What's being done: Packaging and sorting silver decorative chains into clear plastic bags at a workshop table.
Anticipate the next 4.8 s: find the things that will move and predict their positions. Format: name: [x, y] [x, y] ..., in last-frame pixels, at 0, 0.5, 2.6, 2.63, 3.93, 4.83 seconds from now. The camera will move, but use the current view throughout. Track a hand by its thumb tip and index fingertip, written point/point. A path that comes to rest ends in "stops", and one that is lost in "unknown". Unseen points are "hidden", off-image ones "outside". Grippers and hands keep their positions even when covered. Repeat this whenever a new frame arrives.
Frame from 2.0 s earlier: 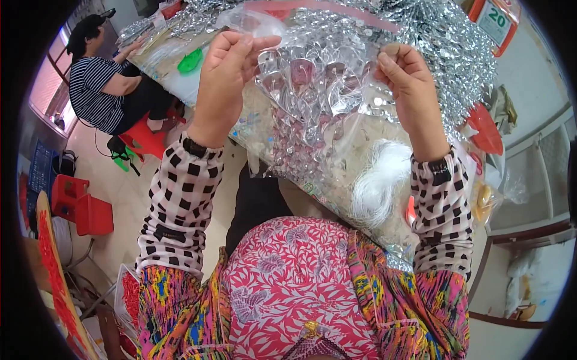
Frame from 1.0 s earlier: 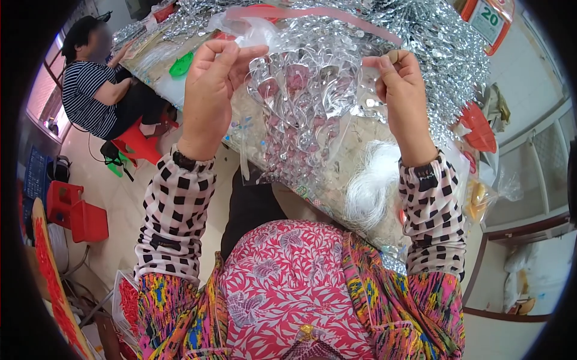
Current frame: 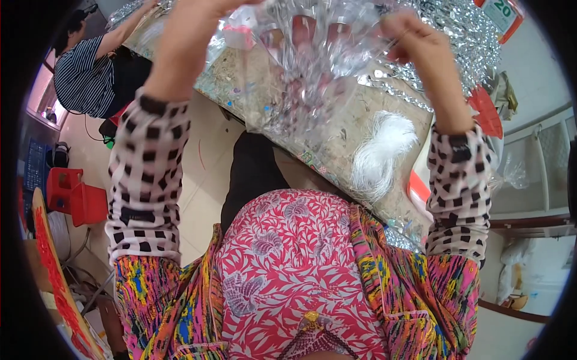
clear plastic bag of silver chains: [307, 63] [306, 46] [243, 56] [240, 55] [206, 55] [349, 18]
pink adhesive backing strip: outside outside outside outside hidden [495, 146]
left hand: outside outside [178, 3]/outside [178, 1]/outside outside outside
right hand: [410, 10]/[394, 12] [413, 7]/[399, 8] outside outside outside [530, 172]/[525, 171]

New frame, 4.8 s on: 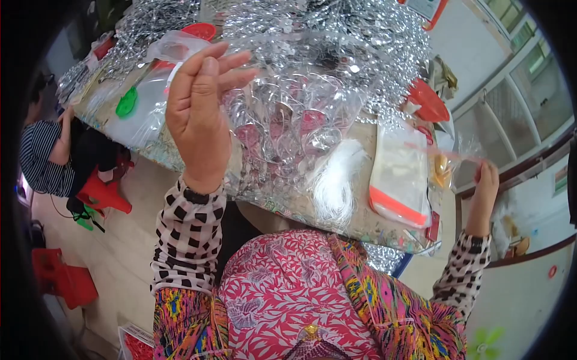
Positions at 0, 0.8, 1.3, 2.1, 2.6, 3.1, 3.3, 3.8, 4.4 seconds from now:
clear plastic bag of silver chains: [287, 121] [307, 125] [311, 121] [315, 122] [310, 117] [272, 127] [263, 133] [282, 127] [284, 126]
left hand: [201, 65]/[221, 47] [206, 57]/[224, 42] [218, 53]/[236, 36] [213, 51]/[230, 36] [212, 48]/[231, 33] [201, 93]/[212, 73] [193, 100]/[206, 82] [198, 89]/[208, 80] [225, 92]/[233, 76]
right hand: [483, 164]/[478, 164] [369, 282]/[373, 278] [386, 257]/[391, 243] [424, 175]/[421, 171] [378, 83]/[349, 72] [362, 89]/[337, 73] [341, 93]/[320, 78] [365, 90]/[344, 84] [358, 97]/[341, 85]

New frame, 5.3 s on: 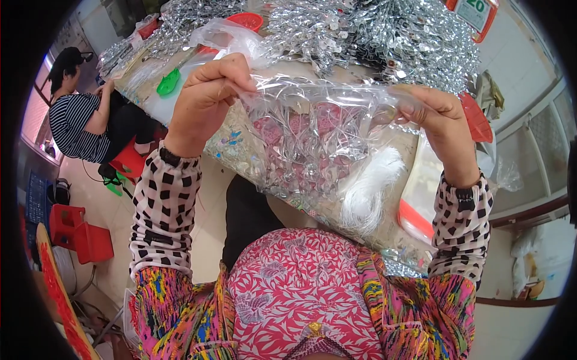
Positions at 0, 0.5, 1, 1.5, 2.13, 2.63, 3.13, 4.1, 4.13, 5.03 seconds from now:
clear plastic bag of silver chains: [311, 133] [321, 143] [325, 145] [293, 162] [295, 168] [310, 154] [321, 160] [317, 147] [316, 147] [311, 150]
left hand: [240, 92]/[251, 90] [243, 101]/[240, 107] [250, 109]/[253, 116] [225, 128]/[235, 134] [247, 158]/[257, 140] [265, 133]/[282, 118] [270, 132]/[287, 118] [281, 125]/[296, 113] [281, 125]/[295, 114] [280, 133]/[292, 117]
right hand: [405, 106]/[392, 93] [428, 131]/[419, 128] [409, 131]/[401, 131] [379, 148]/[386, 127] [377, 167]/[396, 122] [377, 147]/[368, 149] [377, 150]/[372, 151] [311, 170]/[320, 120] [310, 175]/[319, 126] [319, 165]/[330, 132]

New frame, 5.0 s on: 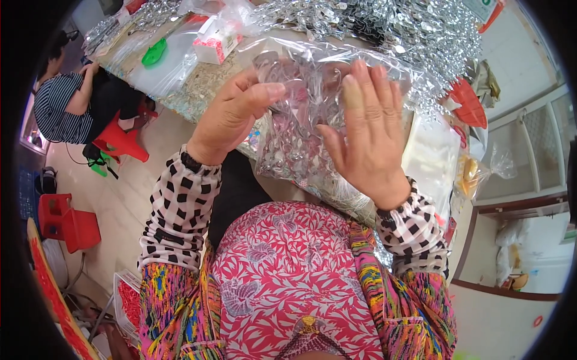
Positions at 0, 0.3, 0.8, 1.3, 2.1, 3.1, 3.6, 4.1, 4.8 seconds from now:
clear plastic bag of silver chains: [317, 108] [324, 117] [367, 109] [399, 108] [386, 98] [390, 112] [352, 121] [434, 186] [468, 270]
left hand: [276, 83]/[293, 65] [283, 91]/[300, 71] [308, 93]/[317, 64] [315, 96]/[320, 64] [326, 99]/[327, 56] [301, 112]/[305, 67] [312, 134]/[310, 118] [300, 139]/[319, 135] [429, 235]/[433, 222]
right hand: [328, 129]/[349, 84] [328, 131]/[341, 87] [343, 150]/[365, 98] [382, 167]/[411, 121] [360, 152]/[377, 102] [434, 134]/[429, 110] [395, 185]/[404, 141] [414, 218]/[437, 186] [463, 276]/[472, 271]

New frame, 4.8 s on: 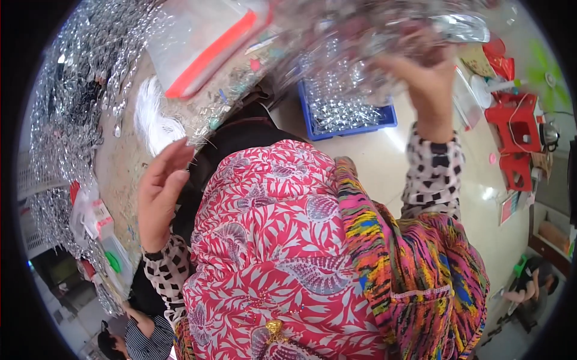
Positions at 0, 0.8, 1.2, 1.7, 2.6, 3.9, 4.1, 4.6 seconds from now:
clear plastic bag of silver chains: [374, 45] [364, 105] [350, 109] [346, 106] [354, 102] [359, 97] [356, 98] [354, 96]
left hand: [179, 171]/[177, 139] [211, 159]/[214, 156] [218, 146]/[219, 143] [220, 141]/[218, 143] [217, 139]/[221, 141] stops
right hand: [382, 66]/[387, 33] [377, 101]/[372, 99] [358, 103]/[355, 103] [343, 118]/[350, 106] [348, 100]/[345, 92] [340, 106]/[339, 82] [358, 109]/[353, 92] [360, 106]/[369, 90]

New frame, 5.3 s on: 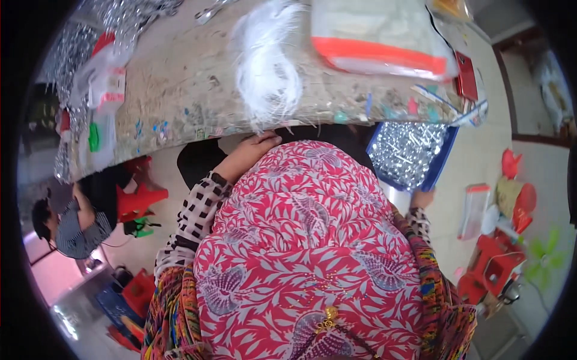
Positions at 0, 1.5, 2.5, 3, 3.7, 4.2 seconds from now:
single white string: hidden [279, 128] [204, 160] [201, 166] [181, 180] [168, 137]
left hand: [273, 144]/[276, 140] [217, 166]/[221, 162] [203, 156]/[209, 156] [203, 169]/[208, 169] [179, 186]/[182, 185] [174, 172]/[178, 168]
right hand: [422, 186]/[434, 183] [285, 145]/[285, 145] [210, 173]/[205, 158] [207, 168]/[194, 158] [192, 179]/[181, 175] [161, 105]/[161, 104]

